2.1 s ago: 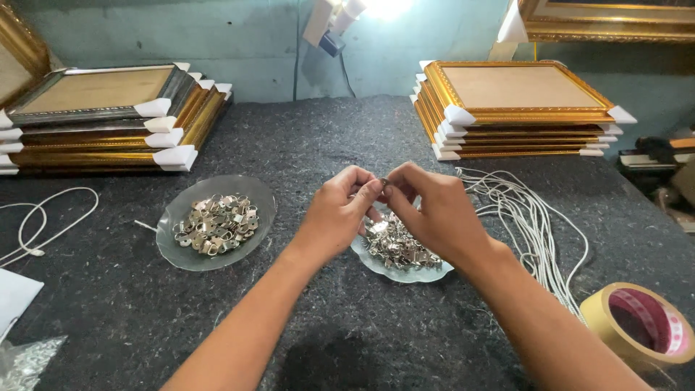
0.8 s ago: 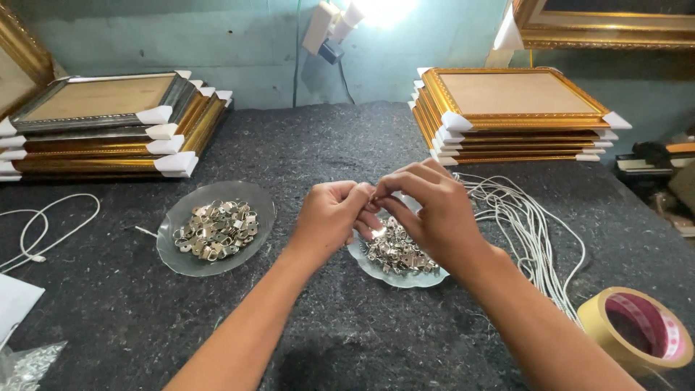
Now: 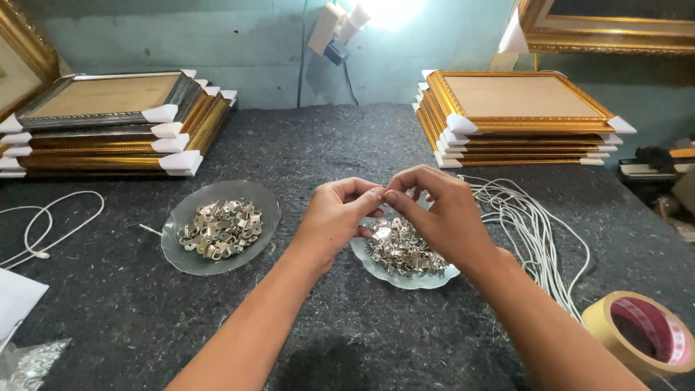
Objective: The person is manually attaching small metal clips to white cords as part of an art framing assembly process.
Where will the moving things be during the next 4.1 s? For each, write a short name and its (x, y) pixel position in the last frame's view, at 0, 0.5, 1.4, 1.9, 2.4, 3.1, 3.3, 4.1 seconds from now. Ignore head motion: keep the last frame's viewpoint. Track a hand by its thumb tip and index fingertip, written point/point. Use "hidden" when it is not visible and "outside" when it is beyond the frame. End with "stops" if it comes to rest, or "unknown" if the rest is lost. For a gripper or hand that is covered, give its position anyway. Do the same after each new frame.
small silver metal hanger clip: (383, 192) (385, 187) (383, 187) (382, 180) (388, 179) (389, 190) (391, 188) (372, 202)
left hand: (381, 192)/(386, 193) (376, 186)/(385, 185) (379, 198)/(380, 207) (375, 197)/(376, 204) (384, 188)/(383, 185) (386, 196)/(390, 199) (389, 195)/(390, 195) (372, 209)/(366, 209)
right hand: (387, 196)/(390, 193) (393, 179)/(391, 186) (389, 183)/(378, 176) (384, 183)/(386, 173) (395, 178)/(391, 176) (396, 180)/(391, 189) (399, 180)/(386, 187) (454, 174)/(431, 176)

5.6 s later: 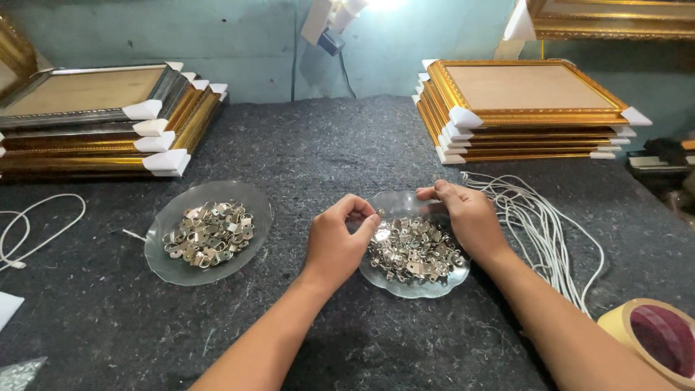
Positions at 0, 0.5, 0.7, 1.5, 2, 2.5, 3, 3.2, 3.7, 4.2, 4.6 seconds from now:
small silver metal hanger clip: (380, 214) (380, 213) (380, 213) (381, 213) (382, 212) (382, 212) (381, 212) (381, 212) (390, 204) (391, 207) (387, 199)
left hand: (375, 220)/(373, 220) (375, 219)/(373, 219) (376, 219)/(374, 219) (376, 220)/(374, 220) (377, 219)/(375, 219) (376, 220)/(374, 220) (377, 219)/(375, 219) (376, 220)/(375, 219) (382, 208)/(386, 204) (387, 208)/(388, 206) (392, 209)/(380, 204)
right hand: (431, 183)/(412, 193) (430, 182)/(413, 193) (431, 182)/(413, 192) (431, 183)/(414, 194) (431, 184)/(413, 194) (431, 184)/(413, 195) (432, 185)/(414, 195) (433, 183)/(416, 194) (418, 183)/(409, 186) (395, 199)/(397, 225) (393, 202)/(393, 202)

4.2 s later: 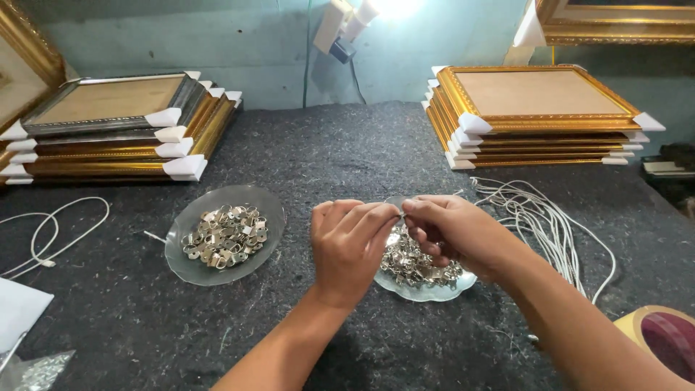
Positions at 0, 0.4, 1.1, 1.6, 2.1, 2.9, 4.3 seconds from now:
small silver metal hanger clip: (401, 213) (397, 205) (398, 196) (386, 191) (355, 198) hidden hidden
left hand: (397, 214)/(398, 212) (401, 215)/(389, 210) (400, 203)/(360, 191) (385, 199)/(359, 183) (351, 200)/(344, 186) (213, 154)/(204, 129) (417, 252)/(422, 230)
right hand: (405, 205)/(406, 231) (403, 208)/(403, 208) (403, 194)/(391, 198) (451, 171)/(442, 185) (453, 183)/(437, 202) (459, 180)/(437, 205) (429, 242)/(429, 240)

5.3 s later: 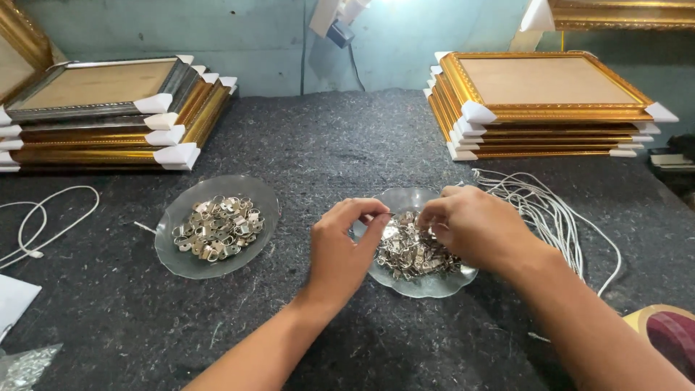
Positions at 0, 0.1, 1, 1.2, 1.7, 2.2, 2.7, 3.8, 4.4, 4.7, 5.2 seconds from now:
right hand: (438, 233)/(429, 231) (425, 237)/(420, 234) (424, 210)/(415, 200) (410, 249)/(413, 247) (445, 265)/(437, 252) (420, 264)/(429, 257) (421, 247)/(422, 242) (404, 222)/(396, 198) (401, 218)/(394, 218) (392, 236)/(387, 193) (390, 209)/(394, 211)

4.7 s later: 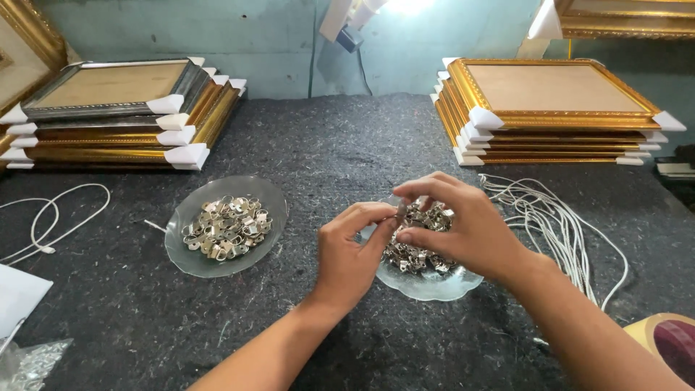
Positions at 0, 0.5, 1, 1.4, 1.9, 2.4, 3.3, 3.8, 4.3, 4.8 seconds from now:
small silver metal hanger clip: (401, 212) (397, 216) (394, 207) (396, 213) (398, 215) (387, 200) (397, 218) (396, 217) (393, 215) (375, 200)
left hand: (397, 218)/(400, 214) (400, 220)/(399, 224) (391, 215)/(388, 217) (396, 219)/(398, 220) (400, 221)/(397, 223) (386, 209)/(386, 210) (395, 226)/(392, 241) (392, 222)/(392, 240) (385, 218)/(382, 227) (363, 202)/(362, 219)
right hand: (399, 239)/(396, 196) (398, 212)/(402, 214) (399, 205)/(394, 206) (400, 203)/(390, 218) (397, 205)/(388, 217) (457, 177)/(439, 192) (404, 222)/(407, 224) (400, 219)/(403, 225) (418, 201)/(413, 217) (479, 177)/(458, 202)

